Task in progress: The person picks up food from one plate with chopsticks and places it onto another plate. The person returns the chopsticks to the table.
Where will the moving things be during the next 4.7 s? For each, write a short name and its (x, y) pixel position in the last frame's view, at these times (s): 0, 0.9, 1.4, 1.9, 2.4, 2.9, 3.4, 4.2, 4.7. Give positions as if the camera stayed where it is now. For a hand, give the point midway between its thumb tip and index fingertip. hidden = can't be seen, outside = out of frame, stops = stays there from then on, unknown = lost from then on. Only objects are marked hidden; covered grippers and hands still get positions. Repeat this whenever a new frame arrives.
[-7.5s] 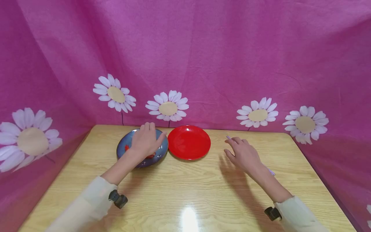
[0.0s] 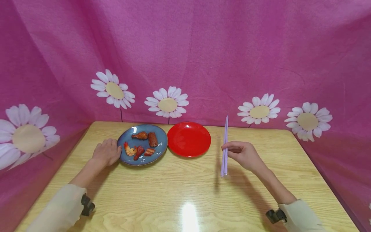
pair of purple chopsticks: (225, 146) (223, 141) (211, 139) (200, 137) (189, 135) (183, 134) (178, 134) (173, 134) (174, 134)
right hand: (224, 149) (221, 138) (213, 136) (203, 133) (193, 130) (187, 128) (184, 128) stops

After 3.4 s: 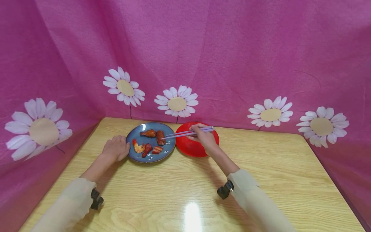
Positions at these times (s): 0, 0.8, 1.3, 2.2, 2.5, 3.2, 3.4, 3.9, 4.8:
pair of purple chopsticks: (187, 133) (182, 133) (182, 133) (194, 131) (203, 130) (211, 131) stops
brown rib meat piece: (161, 137) (159, 137) (159, 137) (169, 133) (177, 131) (185, 132) (185, 133) stops
right hand: (193, 127) (188, 126) (190, 126) (204, 125) (212, 124) (219, 124) (219, 126) (218, 127) (214, 124)

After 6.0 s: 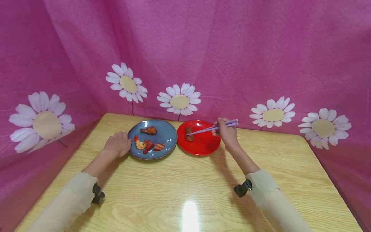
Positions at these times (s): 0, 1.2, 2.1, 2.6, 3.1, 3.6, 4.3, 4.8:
pair of purple chopsticks: (213, 128) (193, 128) (179, 132) (175, 130) (172, 128) (169, 127) (164, 125) (174, 122)
right hand: (217, 121) (194, 123) (181, 126) (177, 125) (173, 121) (169, 121) (163, 117) (174, 114)

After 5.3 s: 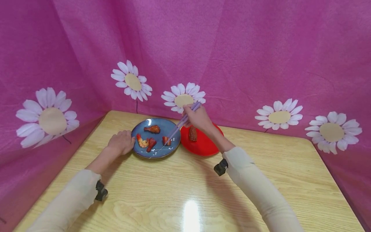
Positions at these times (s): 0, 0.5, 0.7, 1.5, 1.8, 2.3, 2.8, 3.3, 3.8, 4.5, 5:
pair of purple chopsticks: (184, 120) (188, 117) (193, 116) (211, 121) (212, 123) (211, 124) (209, 121) (198, 122) (188, 127) (177, 129) (174, 131)
striped pork belly piece: (166, 141) (168, 137) (172, 136) (194, 143) stops
right hand: (186, 111) (191, 108) (195, 107) (210, 113) (213, 114) (212, 115) (209, 113) (200, 115) (192, 118) (183, 120) (179, 122)

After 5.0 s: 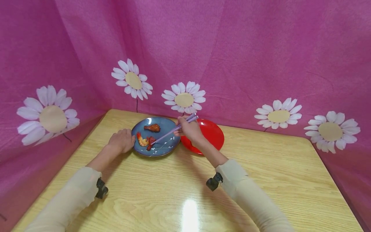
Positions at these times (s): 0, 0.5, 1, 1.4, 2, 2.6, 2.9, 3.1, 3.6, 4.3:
pair of purple chopsticks: (174, 130) (173, 129) (169, 130) (173, 128) (180, 128) (188, 125) (194, 123) (201, 121) (213, 119) (225, 120)
dark red chicken wing: (151, 143) (151, 143) (152, 141) (154, 138) (157, 136) (161, 130) (167, 128) (173, 124) (186, 122) (199, 122)
right hand: (179, 121) (178, 120) (173, 121) (177, 120) (185, 120) (194, 117) (201, 115) (207, 113) (219, 112) (231, 114)

